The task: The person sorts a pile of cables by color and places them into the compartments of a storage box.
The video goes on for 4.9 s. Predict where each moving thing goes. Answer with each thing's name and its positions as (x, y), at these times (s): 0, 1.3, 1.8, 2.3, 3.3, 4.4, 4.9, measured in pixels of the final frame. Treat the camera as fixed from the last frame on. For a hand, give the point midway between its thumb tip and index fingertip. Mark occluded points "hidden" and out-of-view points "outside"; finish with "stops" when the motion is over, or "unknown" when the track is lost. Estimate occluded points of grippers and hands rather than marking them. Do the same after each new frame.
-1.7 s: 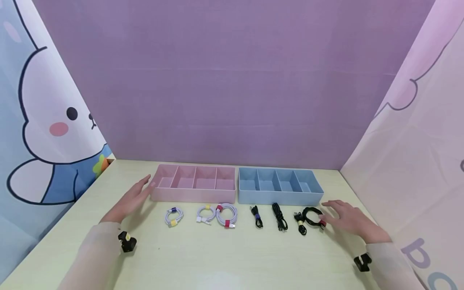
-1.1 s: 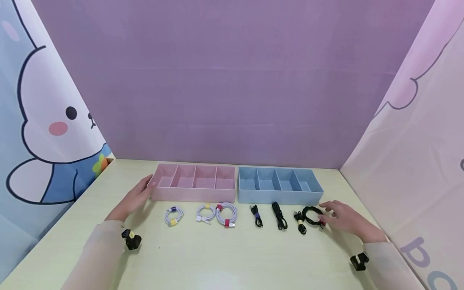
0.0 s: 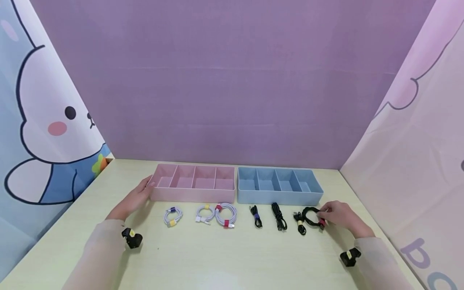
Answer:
coiled black cable with red tie: (312, 217) (316, 211) (319, 207) (318, 199) (318, 190) (315, 179) (314, 177)
right hand: (318, 215) (321, 206) (322, 201) (324, 194) (326, 184) (324, 175) (323, 173)

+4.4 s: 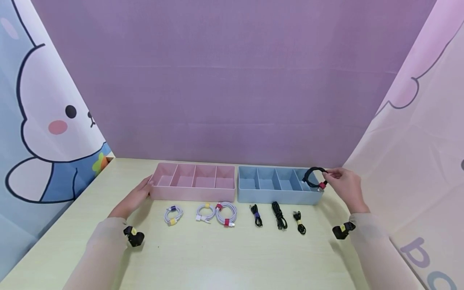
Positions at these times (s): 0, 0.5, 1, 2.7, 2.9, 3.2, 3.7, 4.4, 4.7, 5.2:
coiled black cable with red tie: (315, 178) (314, 176) (312, 177) (307, 182) stops
right hand: (325, 174) (323, 172) (321, 173) (315, 185) (314, 187) (311, 189) (307, 196) (304, 208) (302, 211) (300, 217)

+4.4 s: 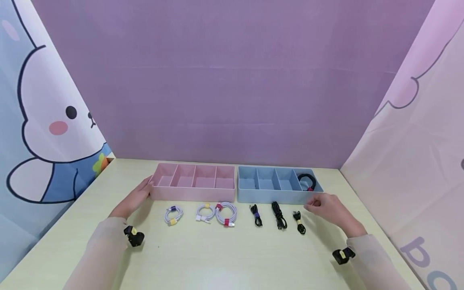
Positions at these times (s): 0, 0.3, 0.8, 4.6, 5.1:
small black cable with yellow tie: (299, 222) (299, 222) (299, 222) (301, 208) (300, 200)
right hand: (304, 208) (302, 211) (299, 216) (298, 207) (297, 200)

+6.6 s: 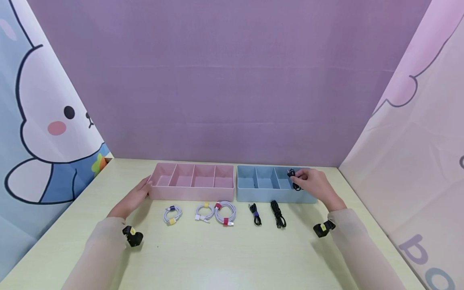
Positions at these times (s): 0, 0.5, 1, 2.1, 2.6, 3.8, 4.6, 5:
small black cable with yellow tie: (294, 180) (293, 177) (293, 177) (284, 184) stops
right hand: (292, 179) (291, 177) (291, 176) (290, 179) (290, 181) (282, 199) (276, 209) (275, 210)

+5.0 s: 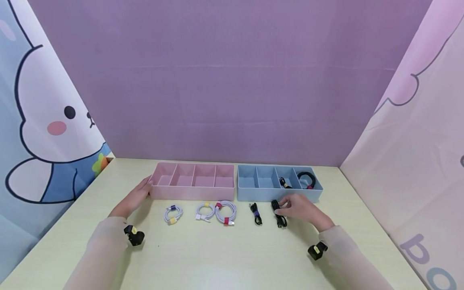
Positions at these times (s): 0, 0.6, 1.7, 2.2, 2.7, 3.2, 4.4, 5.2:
thick black bundled cable: (279, 213) (278, 214) (278, 211) (278, 208) (278, 204) (277, 199) (276, 185) (275, 178)
right hand: (276, 210) (276, 214) (275, 211) (274, 208) (275, 203) (275, 199) (273, 184) (273, 177)

